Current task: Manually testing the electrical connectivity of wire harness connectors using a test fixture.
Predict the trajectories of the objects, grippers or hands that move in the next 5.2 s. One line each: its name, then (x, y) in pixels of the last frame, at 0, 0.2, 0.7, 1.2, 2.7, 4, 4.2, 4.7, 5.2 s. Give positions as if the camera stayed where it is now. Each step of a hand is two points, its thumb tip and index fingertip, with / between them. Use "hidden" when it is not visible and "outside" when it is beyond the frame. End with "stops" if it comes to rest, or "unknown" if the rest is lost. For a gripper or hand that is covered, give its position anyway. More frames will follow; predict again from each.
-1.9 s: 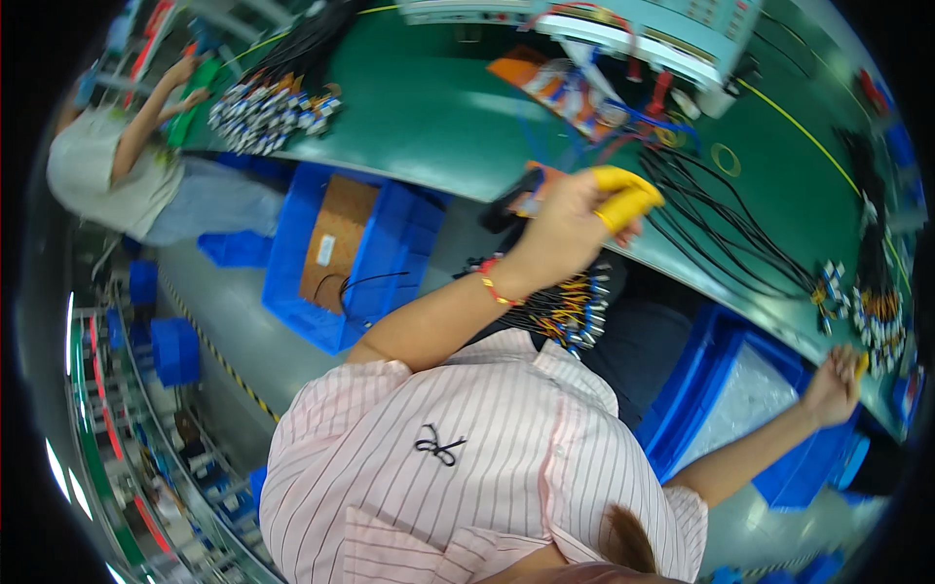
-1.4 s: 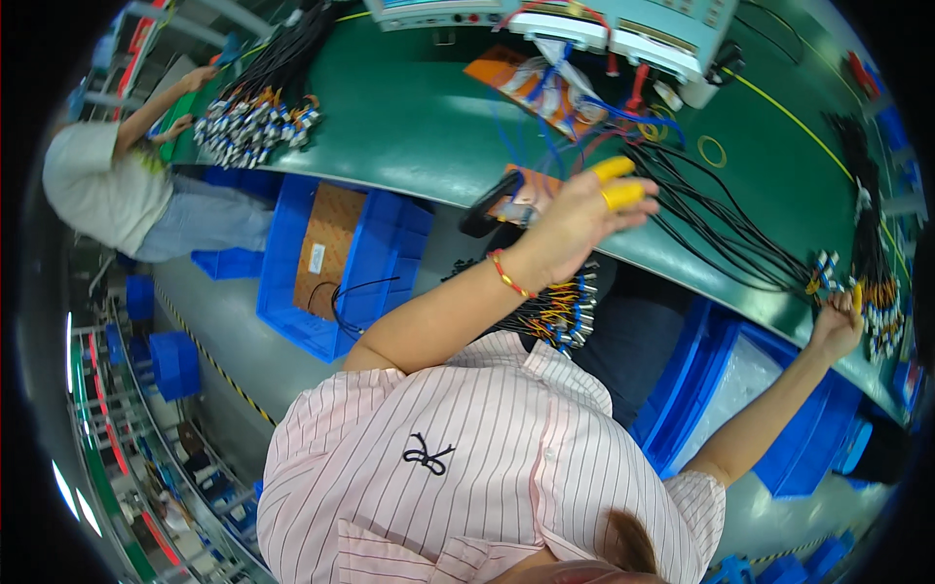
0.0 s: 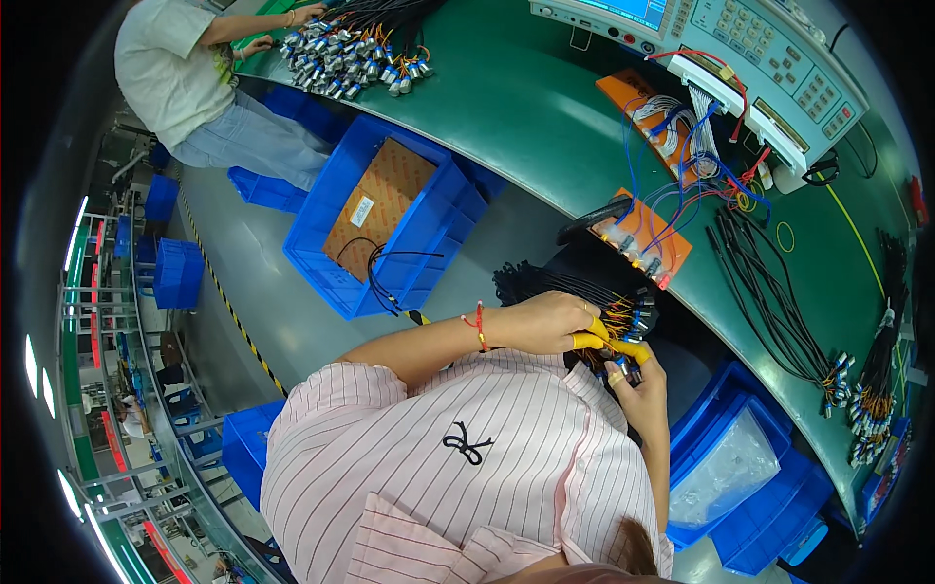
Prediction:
black cable with metal connector: hidden hidden (587, 328) (670, 340) (644, 371) (688, 379) (769, 343) (745, 328) hidden
left hand: (594, 350)/(595, 339) (589, 352)/(593, 346) (578, 321)/(587, 315) (584, 272)/(608, 268) (622, 276)/(631, 294) (633, 314)/(633, 334) (720, 247)/(732, 261) (596, 333)/(602, 322) (562, 343)/(575, 327)
right hand: (607, 366)/(615, 349) (590, 364)/(593, 347) (724, 382)/(720, 369) (780, 441)/(784, 422) (759, 423)/(760, 409) (788, 450)/(796, 425) (835, 449)/(848, 422) (860, 391)/(863, 369) (620, 358)/(634, 333)

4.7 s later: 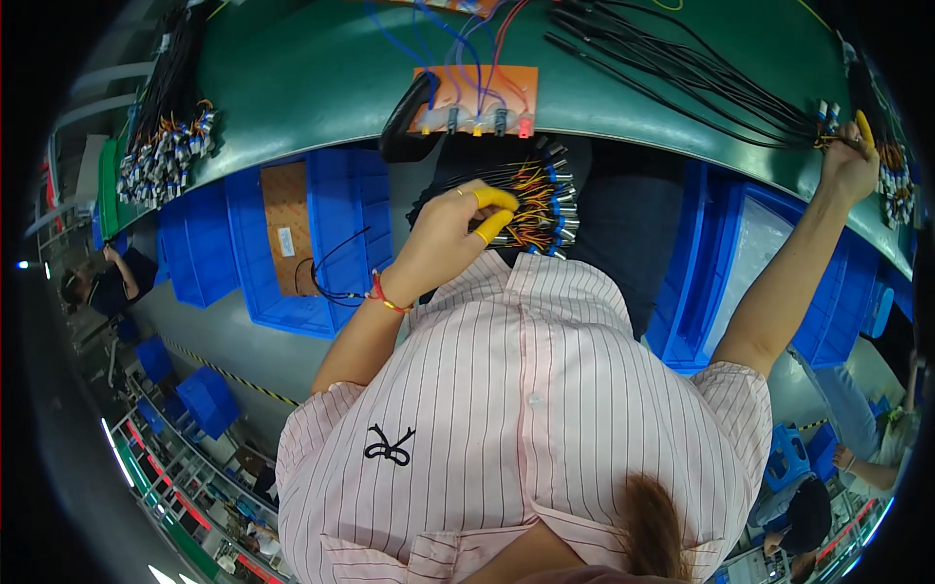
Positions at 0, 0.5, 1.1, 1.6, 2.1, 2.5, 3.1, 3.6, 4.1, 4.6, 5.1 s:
black cable with metal connector: hidden hidden (465, 234) (617, 197) (592, 238) (596, 245) (592, 257) (589, 262) (598, 244) (637, 238) (696, 111)
left hand: (507, 222)/(509, 206) (493, 247)/(494, 224) (568, 227)/(577, 234) (473, 186)/(482, 167) (463, 166)/(499, 160) (473, 160)/(504, 160) (466, 151)/(488, 161) (465, 151)/(488, 151) (481, 139)/(504, 162) (507, 175)/(528, 188) (561, 145)/(585, 129)
right hand: (862, 140)/(853, 113) (550, 233)/(548, 197) (633, 199)/(612, 186) (797, 251)/(795, 238) (769, 231)/(764, 217) (765, 228)/(760, 213) (765, 227)/(757, 211) (760, 220)/(753, 208) (770, 229)/(767, 232) (816, 245)/(816, 220) (872, 177)/(862, 139)

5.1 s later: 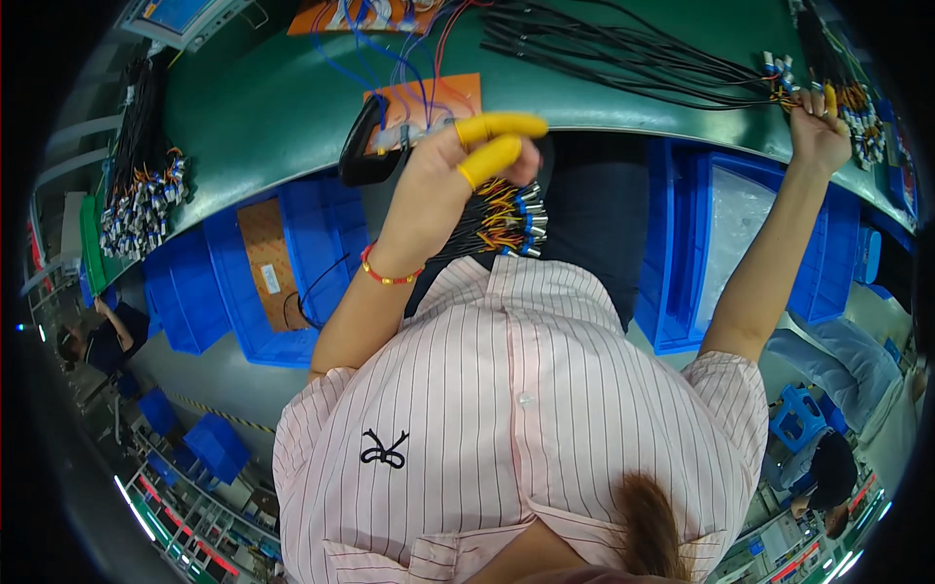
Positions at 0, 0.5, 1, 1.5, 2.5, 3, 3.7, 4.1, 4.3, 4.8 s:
black cable with metal connector: hidden hidden (434, 209) (579, 176) (550, 237) (556, 233) (630, 192) (641, 81) (643, 82) hidden
left hand: (509, 144)/(532, 125) (463, 204)/(461, 190) (459, 213)/(462, 196) (415, 182)/(439, 162) (427, 170)/(453, 169) (425, 148)/(463, 158) (482, 137)/(515, 131) (508, 149)/(513, 110) (488, 223)/(490, 210) (492, 228)/(491, 215)
right hand: (837, 122)/(821, 86) (766, 51)/(783, 42) (594, 197)/(581, 175) (755, 192)/(745, 178) (726, 183)/(713, 171) (729, 184)/(721, 185) (814, 182)/(806, 165) (830, 117)/(817, 90) (818, 94)/(806, 70) (591, 175)/(583, 146)

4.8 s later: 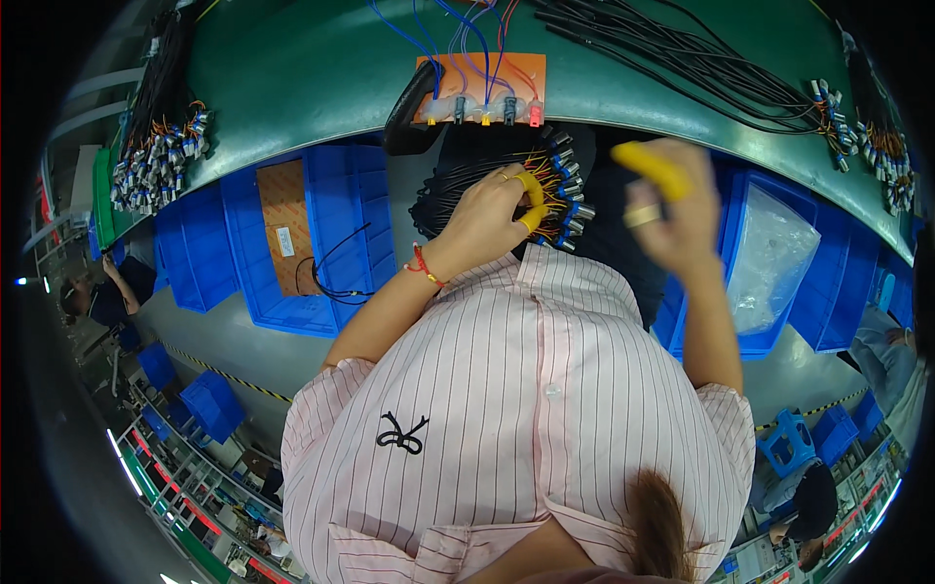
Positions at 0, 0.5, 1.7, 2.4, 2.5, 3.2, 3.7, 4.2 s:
black cable with metal connector: hidden (608, 173) (602, 236) (601, 239) (605, 234) (663, 263) (710, 105) (690, 77)
left hand: (533, 214)/(533, 201) (507, 190)/(516, 177) (479, 146)/(508, 143) (474, 130)/(506, 135) (476, 123)/(512, 135) (535, 198)/(553, 221) (585, 99)/(594, 70) (499, 167)/(501, 152)
right hand: (648, 178)/(646, 148) (824, 215)/(810, 199) (773, 209)/(758, 182) (770, 200)/(756, 187) (772, 207)/(760, 202) (815, 237)/(803, 217) (881, 164)/(871, 129) (859, 103)/(848, 85)

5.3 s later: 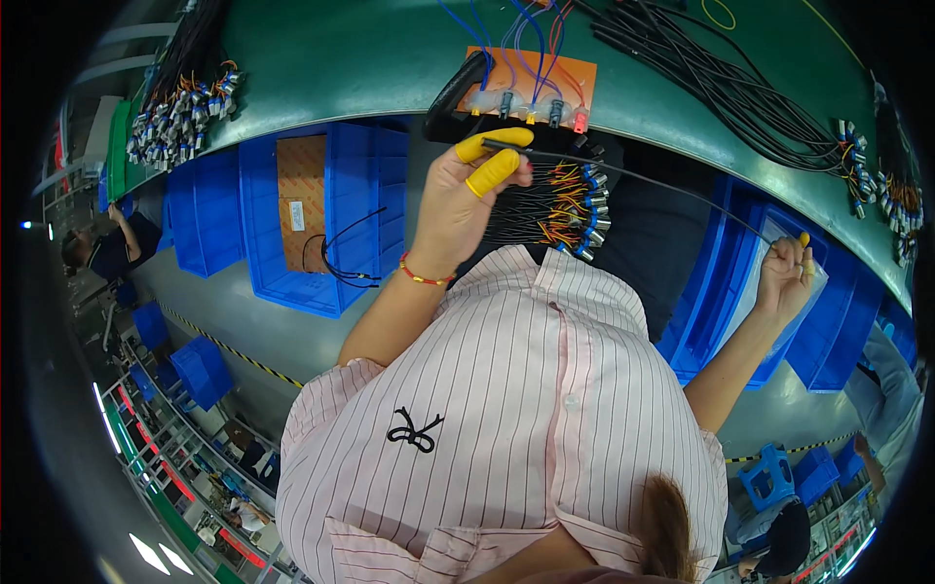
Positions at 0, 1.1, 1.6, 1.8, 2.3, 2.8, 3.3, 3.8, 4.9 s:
black cable with metal connector: (650, 180) (616, 249) (624, 238) (630, 237) (662, 293) (761, 129) (727, 125) (729, 128) hidden
left hand: (503, 155)/(522, 140) (510, 142)/(539, 150) (517, 120)/(553, 143) (524, 123)/(552, 145) (547, 199)/(559, 224) (648, 61)/(649, 32) (513, 180)/(524, 166) (543, 171)/(551, 157) (494, 168)/(502, 149)
right hand: (814, 250)/(806, 228) (785, 242)/(777, 240) (792, 250)/(783, 255) (797, 257)/(787, 263) (818, 286)/(810, 287) (891, 255)/(891, 228) (880, 185)/(876, 161) (731, 114)/(761, 75) (829, 246)/(822, 224)

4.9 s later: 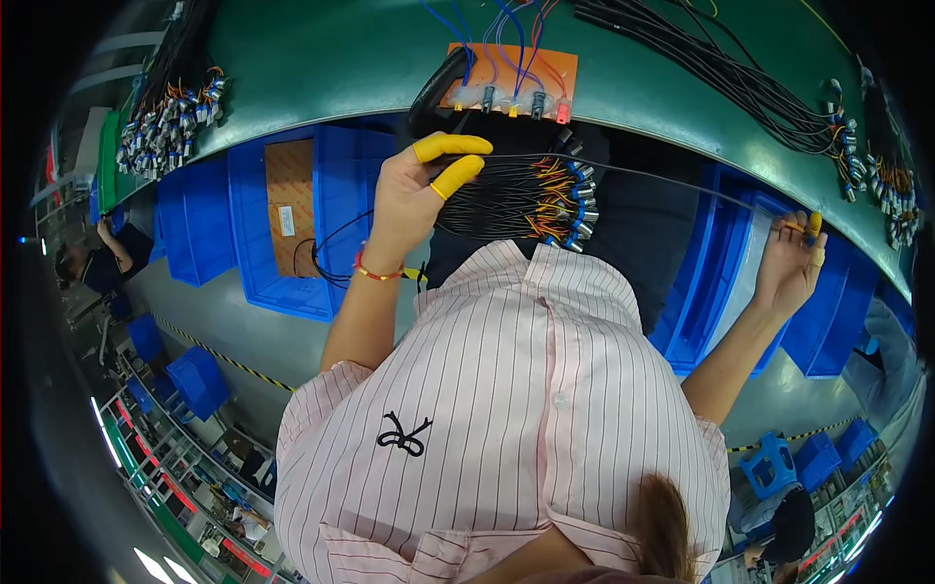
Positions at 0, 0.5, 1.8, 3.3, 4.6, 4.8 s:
black cable with metal connector: (599, 164) (610, 226) (600, 246) (645, 253) (687, 149) (693, 129)
left hand: (479, 162)/(487, 144) (482, 143)/(519, 134) (500, 138)/(525, 137) (526, 176)/(547, 202) (560, 226)/(568, 209) (573, 233)/(590, 211)
right hand: (821, 232)/(814, 209) (786, 247)/(779, 217) (772, 220)/(755, 189) (814, 259)/(804, 258) unknown

